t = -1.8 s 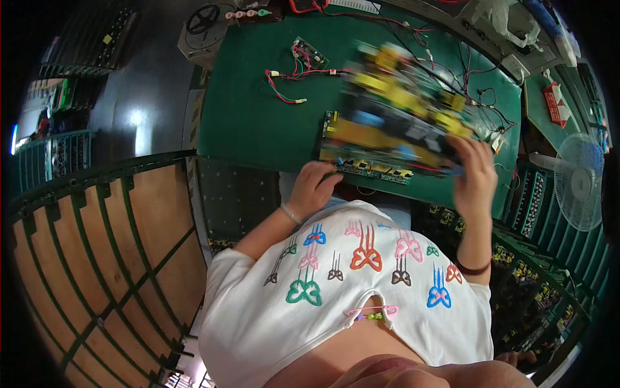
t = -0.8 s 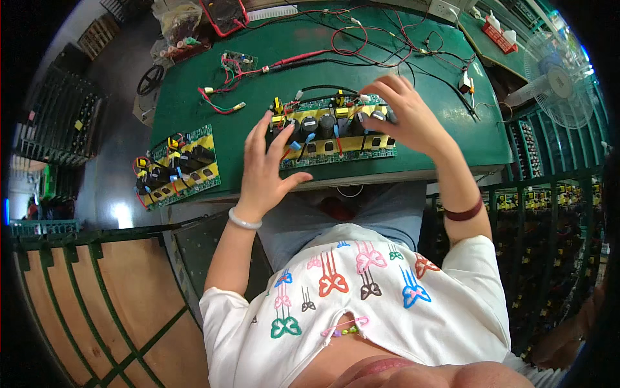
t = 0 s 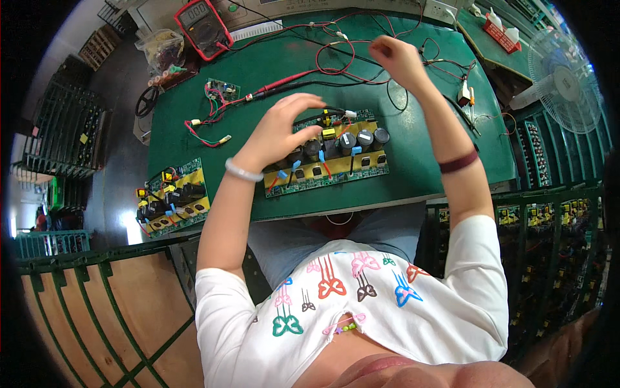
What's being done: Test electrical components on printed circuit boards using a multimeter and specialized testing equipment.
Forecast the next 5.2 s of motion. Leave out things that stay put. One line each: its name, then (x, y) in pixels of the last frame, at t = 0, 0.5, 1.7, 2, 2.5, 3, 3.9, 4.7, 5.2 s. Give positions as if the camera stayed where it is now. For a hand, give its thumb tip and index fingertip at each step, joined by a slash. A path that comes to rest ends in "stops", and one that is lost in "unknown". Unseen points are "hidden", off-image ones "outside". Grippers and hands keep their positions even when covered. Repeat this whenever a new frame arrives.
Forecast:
red and black cable with white plug: (340, 40) (352, 35) (377, 80) (382, 67) (402, 72) (397, 89) (385, 43) (402, 57) (388, 86)
left hand: (319, 132)/(320, 105) (318, 113)/(322, 102) (271, 117)/(282, 114) (292, 111)/(292, 103) (341, 77)/(339, 66) (379, 96)/(381, 80) (368, 108)/(376, 98) (355, 92)/(355, 81) (366, 99)/(369, 95)
right hand: (370, 51)/(372, 48) (353, 36)/(356, 33) (372, 82)/(370, 77) (381, 70)/(383, 67) (410, 71)/(406, 59) (408, 92)/(404, 86) (385, 48)/(373, 50) (408, 61)/(405, 48) (394, 89)/(392, 78)

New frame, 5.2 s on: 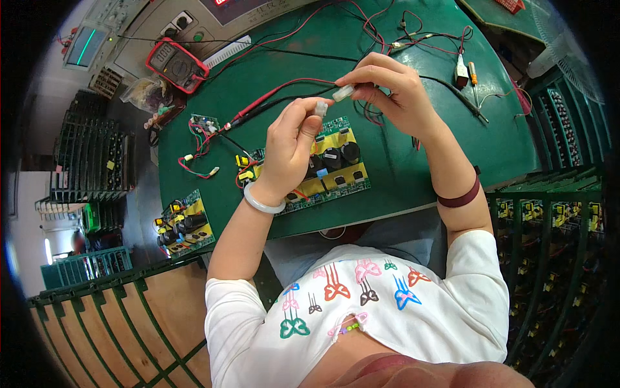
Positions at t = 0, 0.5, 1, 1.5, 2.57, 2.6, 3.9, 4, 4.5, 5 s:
red and black cable with white plug: (344, 92) (342, 101) (343, 100) (340, 104) (352, 63) (350, 64) (340, 64) stops
small green circuit board with pink wires: (203, 124) (203, 124) (203, 124) (203, 124) (203, 124) (203, 124) (207, 148) stops
left hand: (319, 116)/(326, 107) (332, 126)/(330, 114) (318, 110)/(309, 107) (319, 109)/(310, 110) (210, 169)/(204, 157) (208, 173)/(202, 161) (287, 149)/(283, 144) (287, 148)/(284, 144) (289, 146)/(287, 142) (284, 148)/(284, 146)
right hand: (351, 94)/(342, 84) (354, 96)/(340, 88) (353, 103)/(344, 93) (352, 104)/(341, 95) (365, 63)/(355, 50) (359, 66)/(349, 54) (368, 82)/(361, 75) stops

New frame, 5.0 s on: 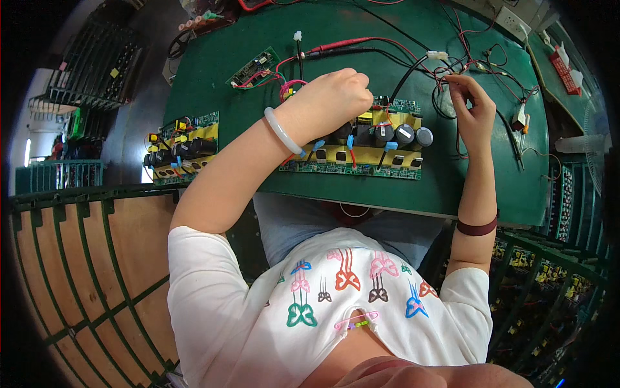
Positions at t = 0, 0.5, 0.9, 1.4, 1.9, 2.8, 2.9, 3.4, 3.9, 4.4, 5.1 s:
left hand: (346, 104)/(348, 102) (351, 106)/(345, 101) (351, 105)/(348, 101) (350, 99)/(352, 97) (341, 246)/(348, 237) (327, 246)/(334, 233) (342, 220)/(348, 208) (348, 224)/(355, 211) (314, 231)/(324, 218) (366, 232)/(381, 229) (398, 246)/(414, 243)
right hand: (451, 86)/(447, 77) (452, 87)/(449, 78) (452, 87)/(449, 78) (452, 86)/(449, 77) (477, 159)/(473, 146) (469, 185)/(467, 177) (466, 180)/(464, 173) (467, 146)/(467, 139) (518, 119)/(517, 104) (511, 113)/(509, 102) (509, 141)/(513, 143)

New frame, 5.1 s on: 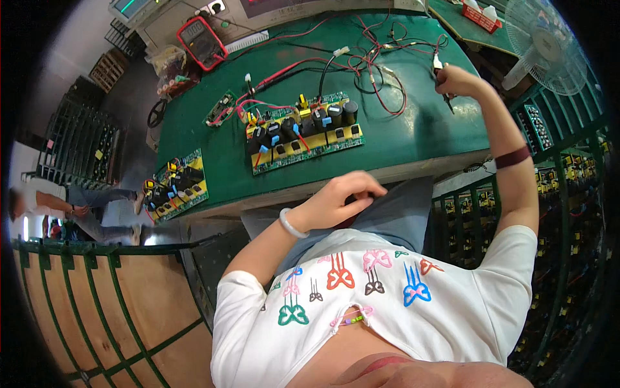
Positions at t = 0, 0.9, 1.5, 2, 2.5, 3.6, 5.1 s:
gray test probe with yellow ground lead: (447, 100) (396, 116) (386, 128) (380, 138) (381, 138) (391, 142) (404, 113)
left hand: (369, 202)/(382, 195) (311, 223)/(324, 215) (328, 170)/(328, 161) stops
right hand: (438, 91)/(444, 91) (394, 109)/(399, 112) (371, 135)/(372, 134) (361, 144)/(366, 141) (364, 144)/(370, 143) (373, 146)/(381, 145) (386, 119)/(391, 121)

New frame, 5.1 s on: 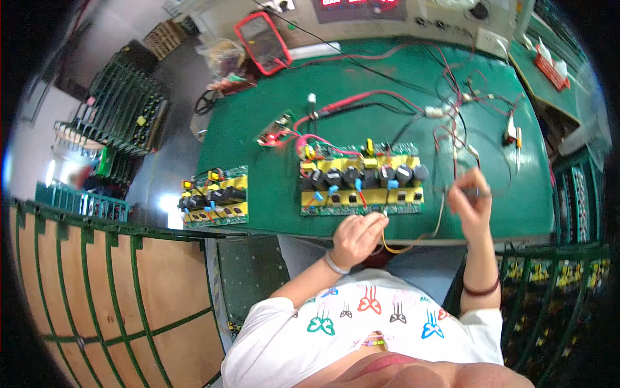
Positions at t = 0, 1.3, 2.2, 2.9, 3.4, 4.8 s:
gray test probe with yellow ground lead: (471, 192) (443, 134) (426, 127) (420, 132) (421, 131) (481, 139)
left hand: (381, 227)/(384, 218) (378, 241)/(385, 228) (376, 238)/(383, 228) (380, 234)/(386, 226) (383, 229)/(388, 221) (406, 246)/(417, 241)
right hand: (450, 190)/(454, 193) (432, 145)/(438, 147) (407, 140)/(412, 142) (407, 143)/(413, 144) (408, 139)/(413, 140) (463, 135)/(462, 135)

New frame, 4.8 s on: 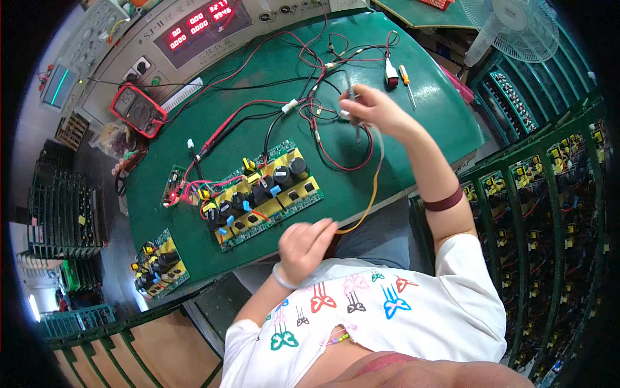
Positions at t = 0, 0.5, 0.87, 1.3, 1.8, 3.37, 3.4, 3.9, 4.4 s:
red and black cable with white plug: (293, 104) (293, 104) (293, 104) (293, 104) (304, 96) (237, 123) stops
gray test probe with yellow ground lead: (352, 100) (364, 120) (364, 120) (364, 120) hidden hidden hidden hidden hidden
left hand: (328, 234)/(333, 226) (356, 200)/(364, 187) (209, 212)/(197, 201) (194, 187)/(186, 179) (245, 172)/(246, 161) (200, 203)/(199, 200) (201, 201)/(199, 199) (203, 199)/(202, 199) (208, 200)/(203, 199)
right hand: (339, 104)/(341, 104) (391, 80)/(386, 75) (354, 85)/(345, 71) (248, 151)/(247, 147) (309, 93)/(300, 88) (248, 119)/(236, 116) (248, 121)/(237, 117) (254, 123)/(244, 118) (252, 124)/(240, 117)

